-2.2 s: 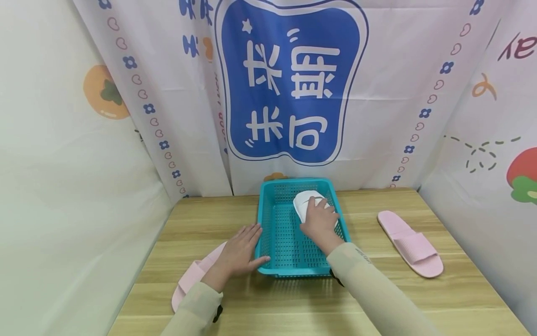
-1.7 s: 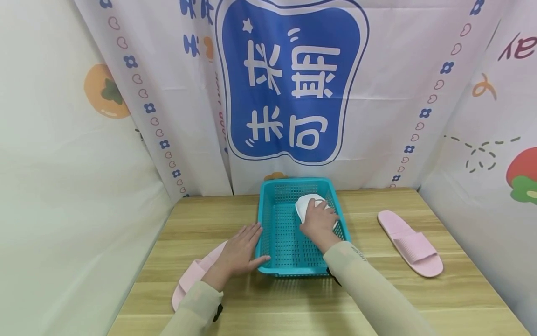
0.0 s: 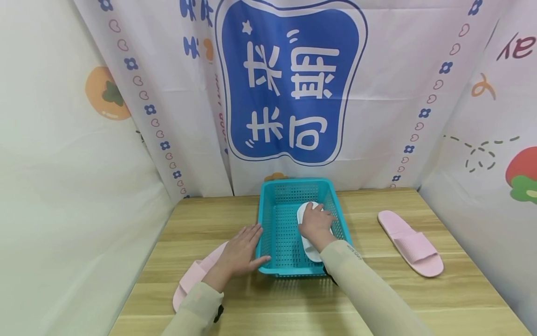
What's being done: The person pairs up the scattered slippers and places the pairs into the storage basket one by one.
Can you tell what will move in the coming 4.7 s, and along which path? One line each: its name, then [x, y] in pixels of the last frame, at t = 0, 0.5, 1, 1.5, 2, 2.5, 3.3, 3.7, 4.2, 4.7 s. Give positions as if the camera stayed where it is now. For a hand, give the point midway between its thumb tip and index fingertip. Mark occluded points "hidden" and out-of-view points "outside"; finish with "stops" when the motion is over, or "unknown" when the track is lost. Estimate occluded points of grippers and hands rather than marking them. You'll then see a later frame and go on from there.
right hand: [298, 213] [299, 211] [301, 209] [303, 208] [307, 204] [315, 201] [331, 204] [340, 208] [357, 211] [376, 215]

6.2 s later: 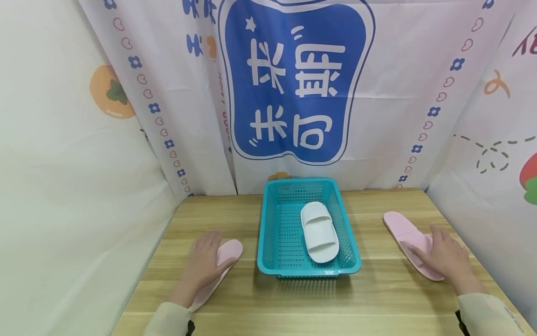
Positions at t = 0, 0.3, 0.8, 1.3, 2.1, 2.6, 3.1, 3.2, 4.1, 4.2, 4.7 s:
pink slipper: [211, 271] [211, 271] [210, 271] [211, 271] [211, 269] [211, 270] [211, 269] [211, 268] [209, 261] [209, 259] [209, 251]
pink slipper: [416, 245] [416, 245] [416, 245] [416, 245] [416, 244] [416, 245] [416, 244] [416, 244] [417, 237] [417, 235] [418, 230]
left hand: [223, 244] [212, 251] [205, 260] [202, 265] [202, 271] [201, 272] [201, 271] [201, 271] [198, 263] [198, 261] [198, 254]

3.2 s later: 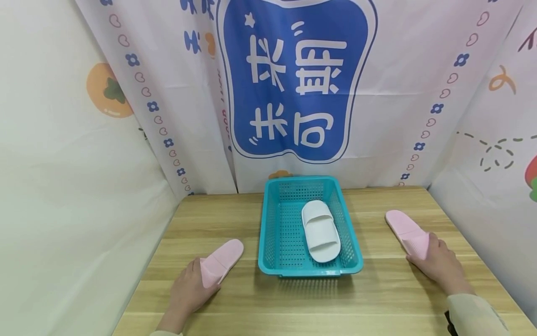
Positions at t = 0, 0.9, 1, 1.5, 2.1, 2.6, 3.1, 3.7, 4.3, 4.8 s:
pink slipper: [211, 270] [209, 262] [209, 260] [209, 253] [210, 245] [211, 241] [212, 239] [214, 232] [219, 224] [222, 220]
pink slipper: [419, 244] [420, 236] [420, 234] [420, 229] [422, 223] [420, 219] [417, 215] [413, 210] [407, 207] [403, 205]
left hand: [202, 271] [199, 263] [198, 261] [199, 254] [201, 248] [201, 243] [201, 240] [202, 233] [207, 227] [210, 222]
right hand: [412, 244] [413, 240] [414, 238] [416, 234] [420, 228] [417, 224] [411, 220] [411, 217] [407, 215] [404, 213]

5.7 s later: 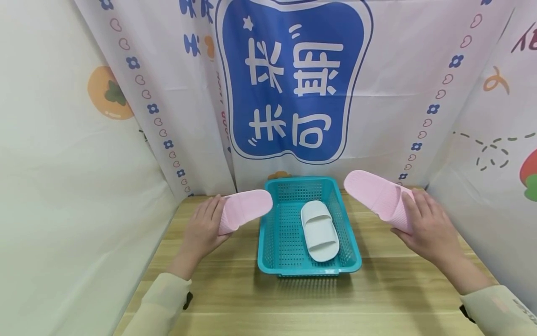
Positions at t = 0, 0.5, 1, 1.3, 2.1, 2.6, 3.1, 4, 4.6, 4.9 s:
pink slipper: [233, 212] [243, 211] [251, 212] [255, 212] [264, 212] [269, 212] [272, 213] [278, 213] [280, 215] [281, 216]
pink slipper: [388, 201] [382, 201] [375, 201] [372, 202] [364, 206] [358, 209] [353, 212] [346, 218] [341, 222] [338, 223]
left hand: [221, 216] [232, 215] [241, 215] [245, 214] [253, 215] [257, 216] [259, 216] [265, 216] [268, 217] [270, 218]
right hand: [391, 210] [385, 210] [380, 211] [378, 211] [369, 215] [364, 217] [358, 220] [349, 225] [345, 229] [343, 230]

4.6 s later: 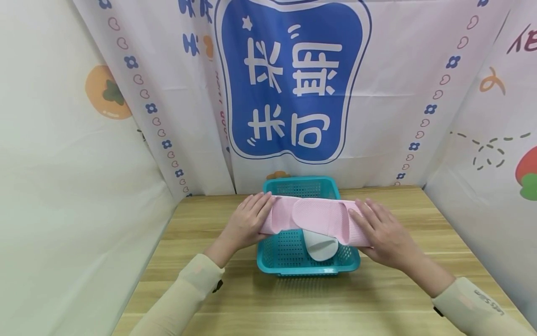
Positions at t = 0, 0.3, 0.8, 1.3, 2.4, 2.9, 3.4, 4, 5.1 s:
pink slipper: [279, 215] [280, 215] [282, 217] [281, 217] [283, 219] [285, 219] [287, 220] [290, 221] [293, 222]
pink slipper: [340, 221] [338, 222] [335, 222] [332, 222] [328, 225] [326, 226] [325, 225] stops
left hand: [267, 217] [269, 218] [272, 218] [275, 219] [280, 221] [282, 222] [285, 222] [287, 223] [291, 223]
right hand: [344, 228] [342, 229] [341, 229] [338, 229] [332, 233] [330, 233] [327, 233] stops

